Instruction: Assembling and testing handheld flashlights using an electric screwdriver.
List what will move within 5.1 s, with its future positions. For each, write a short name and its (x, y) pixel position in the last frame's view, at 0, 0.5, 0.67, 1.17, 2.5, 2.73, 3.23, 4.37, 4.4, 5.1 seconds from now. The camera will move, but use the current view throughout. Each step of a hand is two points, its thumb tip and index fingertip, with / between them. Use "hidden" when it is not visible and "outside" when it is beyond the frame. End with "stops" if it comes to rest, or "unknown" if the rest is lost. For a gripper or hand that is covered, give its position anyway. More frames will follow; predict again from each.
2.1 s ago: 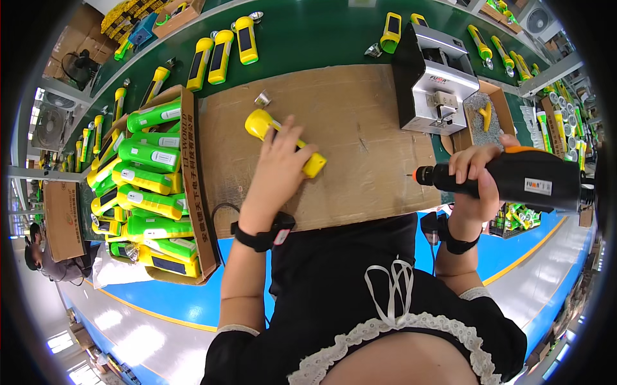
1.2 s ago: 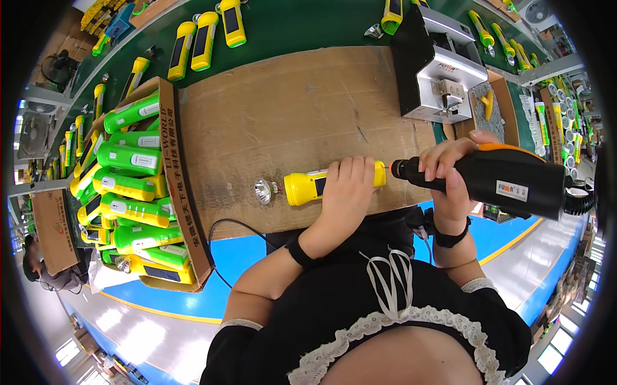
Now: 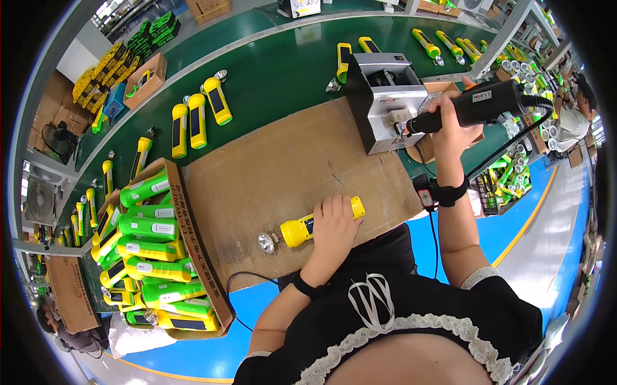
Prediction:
black electric screwdriver: (472, 106) (465, 112) (458, 170) (440, 201) (470, 111) (467, 110) (453, 122) (431, 188) (424, 192) (397, 199)
left hand: (360, 218)/(348, 196) (358, 218)/(348, 197) (356, 217)/(348, 197) (358, 218)/(350, 196) (316, 237)/(305, 214) (319, 232)/(306, 213) (331, 232)/(318, 214) stops
right hand: (444, 96)/(461, 79) (434, 114)/(444, 90) (424, 172)/(438, 135) (402, 205)/(418, 166) (437, 103)/(456, 85) (436, 102)/(453, 83) (422, 128)/(431, 101) (396, 192)/(406, 148) (385, 205)/(396, 158) (347, 212)/(359, 170)

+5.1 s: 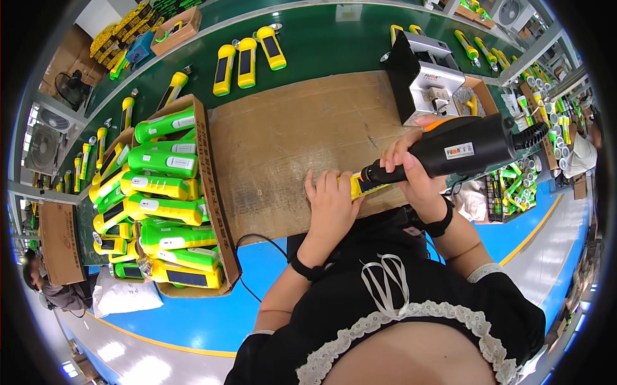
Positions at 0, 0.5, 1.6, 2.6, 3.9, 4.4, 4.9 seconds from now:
black electric screwdriver: (448, 149) (444, 148) (382, 127) (498, 92) (446, 172) (434, 183) (413, 162)
yellow and green flashlight: (361, 183) (360, 183) (364, 181) (376, 176) (359, 179) stops
left hand: (360, 195)/(351, 174) (360, 195)/(350, 174) (354, 195)/(342, 169) (353, 197)/(344, 174) (359, 194)/(349, 171) (353, 195)/(349, 172) (349, 200)/(345, 172)
right hand: (400, 157)/(416, 118) (393, 155)/(411, 116) (344, 161)/(350, 129) (472, 82)/(487, 64) (409, 176)/(426, 129) (385, 193)/(406, 152) (370, 182)/(375, 146)

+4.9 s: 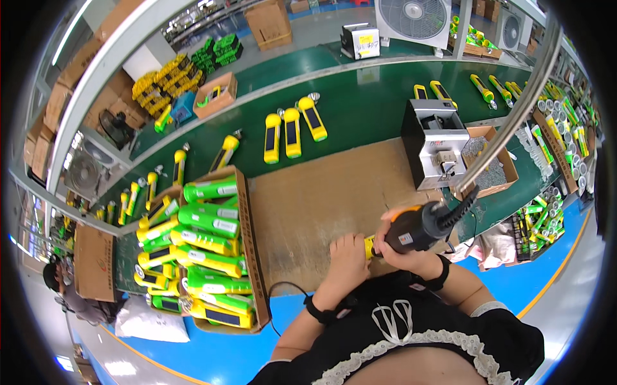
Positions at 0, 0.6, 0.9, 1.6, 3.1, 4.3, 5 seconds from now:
black electric screwdriver: (415, 229) (488, 224) (496, 221) (490, 139) (469, 197) (501, 142) (487, 210)
yellow and green flashlight: (373, 245) (390, 100) stops
yellow and green flashlight: (312, 118) (312, 118) (302, 121) (351, 222) (390, 241) (384, 252) (382, 239)
yellow and green flashlight: (292, 133) (292, 133) (284, 129) (316, 217) (303, 224) stops
left hand: (367, 261)/(364, 237) (354, 120)/(335, 118) (303, 140)/(283, 138) (344, 252)/(325, 226) (413, 253)/(400, 231) (399, 257)/(389, 239) (399, 242)/(390, 223)
right hand: (377, 248)/(381, 218) (453, 223)/(474, 195) (467, 215)/(487, 193) (461, 144)/(471, 123) (440, 209)/(448, 184) (478, 139)/(489, 117) (463, 217)/(474, 179)

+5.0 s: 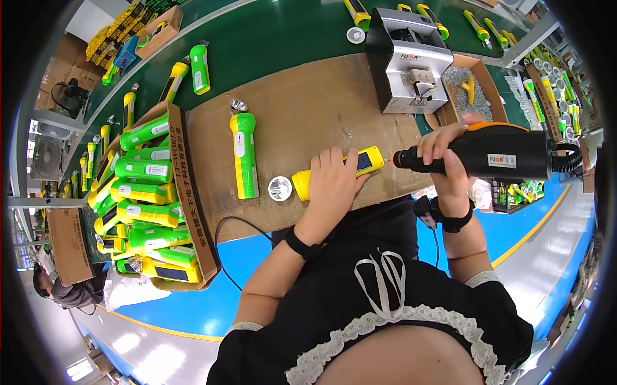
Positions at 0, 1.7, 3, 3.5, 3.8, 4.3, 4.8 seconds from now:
black electric screwdriver: (482, 154) hidden (395, 153) (370, 154) (390, 125) (488, 101) (494, 55)
left hand: (364, 176)/(352, 152) (356, 191)/(362, 161) (338, 197)/(330, 171) (341, 192)/(332, 166) (340, 192)/(326, 167) stops

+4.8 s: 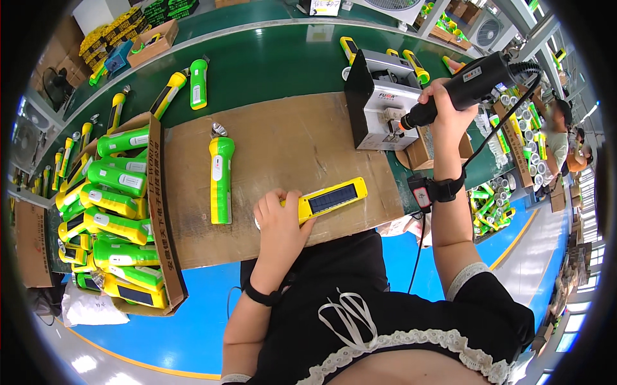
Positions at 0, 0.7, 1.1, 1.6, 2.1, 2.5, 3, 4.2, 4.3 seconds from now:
black electric screwdriver: (463, 89) (423, 187) (398, 190) (381, 191) (408, 182) (447, 156) (464, 153) (442, 107) (438, 106)
yellow and green flashlight: (320, 202) (324, 195) (324, 196) (327, 195) (336, 197) stops
left hand: (310, 218)/(299, 196) (320, 211)/(308, 190) (322, 212)/(311, 190) (322, 212)/(311, 189) (260, 358)/(256, 352) (269, 379)/(268, 376) (262, 356)/(260, 353) (248, 351)/(246, 347) (248, 352)/(246, 348)
right hand: (434, 84)/(443, 63) (396, 192)/(409, 134) (362, 200)/(382, 149) (360, 194)/(370, 147) (450, 176)/(436, 158) (445, 151)/(455, 103) (437, 149)/(454, 112) (429, 92)/(443, 81) (424, 89)/(440, 74)

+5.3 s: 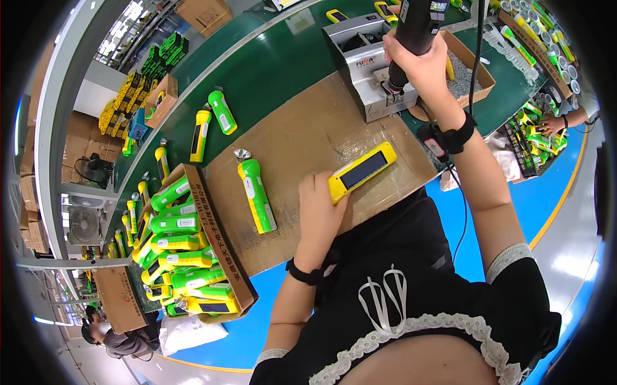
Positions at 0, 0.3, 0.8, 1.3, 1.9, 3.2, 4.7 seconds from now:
black electric screwdriver: (415, 34) (417, 30) (456, 54) (477, 74) (464, 86) (433, 131) (453, 39)
yellow and green flashlight: (355, 175) (339, 169) (323, 164) (320, 132) (320, 45) stops
yellow and green flashlight: (256, 195) (256, 195) (256, 195) (256, 195) (256, 195) (337, 201) (336, 200)
left hand: (346, 198)/(331, 175) (331, 195)/(310, 174) (319, 192)/(295, 172) (312, 166)/(288, 149) (328, 73)/(304, 67) (373, 195)/(352, 180) (370, 191)/(354, 169)
right hand: (388, 37)/(389, 21) (394, 32)/(389, 10) (420, 66)/(422, 34) (431, 85)/(443, 49) (423, 97)/(431, 64) (391, 149)/(400, 92) (413, 37)/(431, 4)

